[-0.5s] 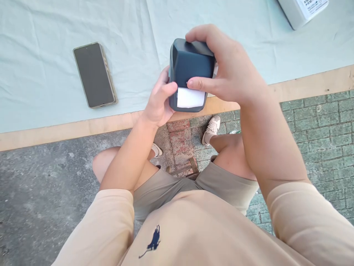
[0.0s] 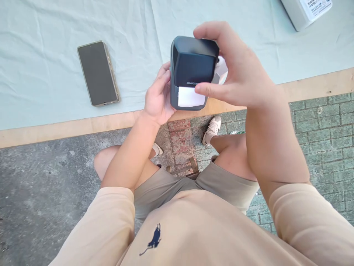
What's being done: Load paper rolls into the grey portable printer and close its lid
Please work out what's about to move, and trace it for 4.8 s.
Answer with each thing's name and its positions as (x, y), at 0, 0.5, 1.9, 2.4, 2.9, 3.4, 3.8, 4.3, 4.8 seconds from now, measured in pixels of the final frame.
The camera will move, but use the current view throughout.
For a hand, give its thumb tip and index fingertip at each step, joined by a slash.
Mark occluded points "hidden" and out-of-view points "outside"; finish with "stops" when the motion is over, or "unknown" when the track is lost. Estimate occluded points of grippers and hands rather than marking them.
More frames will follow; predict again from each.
white paper roll with small core: (221, 69) (221, 69) (221, 69) (221, 69) (219, 57) (209, 41) (194, 64) (186, 73) (190, 94)
white paper roll with wide black core: (194, 85) (193, 75) (257, 52) (261, 48) stops
right hand: (198, 88)/(188, 44) (204, 61)/(194, 65) (231, 62)/(235, 53) (215, 72)/(216, 52) (217, 68)/(214, 59) (212, 61)/(204, 36) (190, 67)/(187, 75) (202, 77)/(197, 82) (195, 75)/(205, 29)

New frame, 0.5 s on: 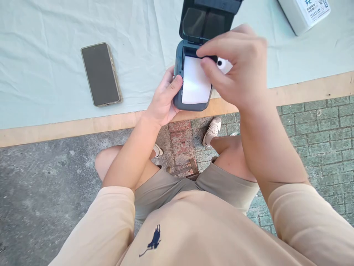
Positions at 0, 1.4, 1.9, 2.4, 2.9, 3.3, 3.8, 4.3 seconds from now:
white paper roll with small core: (222, 66) (222, 66) (222, 66) (220, 60) (213, 46) (198, 66) (191, 75) (194, 95)
white paper roll with wide black core: (196, 76) (259, 55) (263, 51) stops
left hand: (180, 72)/(189, 66) (179, 66)/(187, 69) (179, 67)/(187, 68) (179, 67)/(186, 69) (180, 69)/(186, 68) (180, 70)/(185, 69) (186, 82)/(183, 72) (194, 88)/(186, 70)
right hand: (207, 63)/(197, 67) (232, 64)/(237, 56) (217, 73)/(218, 55) (219, 69)/(216, 61) (215, 63)/(207, 39) (192, 69)/(190, 76) (205, 79)/(199, 83) (198, 76)/(209, 31)

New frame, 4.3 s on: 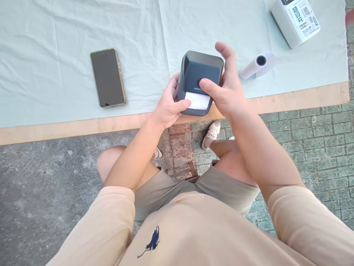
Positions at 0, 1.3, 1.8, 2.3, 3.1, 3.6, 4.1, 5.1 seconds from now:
grey portable printer: (199, 83) (198, 81) (197, 80) (194, 78) (194, 76) (199, 80) (194, 77) (201, 83)
white paper roll with small core: (197, 100) (200, 81) (221, 57) (227, 73) stops
white paper roll with wide black core: (255, 67) (255, 67) (255, 67) (255, 67) (270, 47) (210, 72) (197, 80) (201, 101)
left hand: (198, 94)/(190, 77) (184, 77)/(193, 79) (185, 77)/(192, 78) (178, 71)/(192, 77) (181, 73)/(190, 78) (187, 79)/(192, 77) (180, 70)/(191, 80) (199, 91)/(195, 79)
right hand: (202, 83)/(211, 44) (207, 71)/(198, 68) (226, 77)/(225, 56) (217, 86)/(222, 69) (231, 68)/(239, 50) (210, 82)/(205, 72) (196, 89)/(198, 96) (206, 89)/(202, 64)

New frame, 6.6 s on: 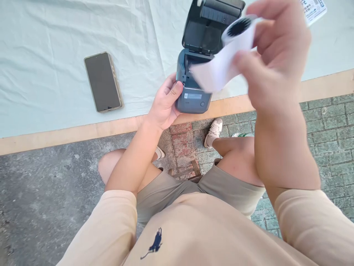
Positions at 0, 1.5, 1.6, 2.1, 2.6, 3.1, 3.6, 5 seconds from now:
grey portable printer: (195, 78) (196, 76) (195, 75) (195, 76) (195, 77) (194, 77) (192, 79) (189, 58)
white paper roll with small core: (224, 66) (224, 66) (224, 66) (224, 66) (225, 67) (256, 27) (224, 49) (187, 65)
white paper roll with wide black core: (235, 46) (266, 58) (267, 60) (270, 61) stops
left hand: (181, 77)/(188, 76) (181, 72)/(189, 73) (182, 72)/(189, 73) (182, 72)/(189, 73) (181, 74)/(188, 74) (180, 74)/(188, 75) (181, 74)/(178, 72) (166, 31)/(192, 61)
right hand: (241, 64)/(249, 23) (253, 63)/(270, 50) (254, 67)/(271, 54) (250, 67)/(271, 32) (217, 77)/(216, 65) (252, 40)/(248, 31) (215, 58)/(222, 48) (193, 74)/(188, 65)

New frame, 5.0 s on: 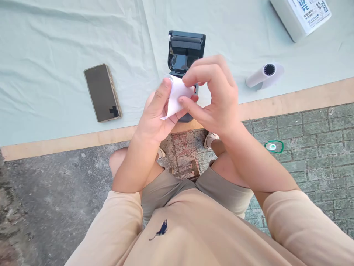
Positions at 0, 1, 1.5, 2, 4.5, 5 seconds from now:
grey portable printer: (184, 72) (184, 72) (183, 93) (184, 92) (191, 94) (190, 95)
white paper roll with small core: (178, 95) (172, 99) (187, 74) (203, 57) (195, 92) (192, 85)
left hand: (158, 62)/(185, 84) (169, 84)/(171, 82) (173, 81)/(173, 101) (173, 77)/(167, 76) (186, 96)/(178, 65) unknown
right hand: (185, 98)/(180, 93) (169, 111)/(175, 91) (194, 81)/(188, 74) (217, 61)/(204, 56) (200, 96)/(196, 91) (195, 91)/(202, 90)

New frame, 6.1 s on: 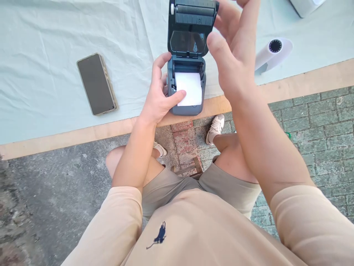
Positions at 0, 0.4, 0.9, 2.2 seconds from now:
white paper roll with small core: (188, 86) (190, 99) (186, 99) (188, 82)
left hand: (183, 90)/(165, 51) (186, 90)/(153, 48) (164, 69)/(164, 56) (171, 68)/(177, 60)
right hand: (207, 45)/(207, 7) (201, 58)/(198, 41) (184, 83)/(188, 53) (196, 67)/(191, 67)

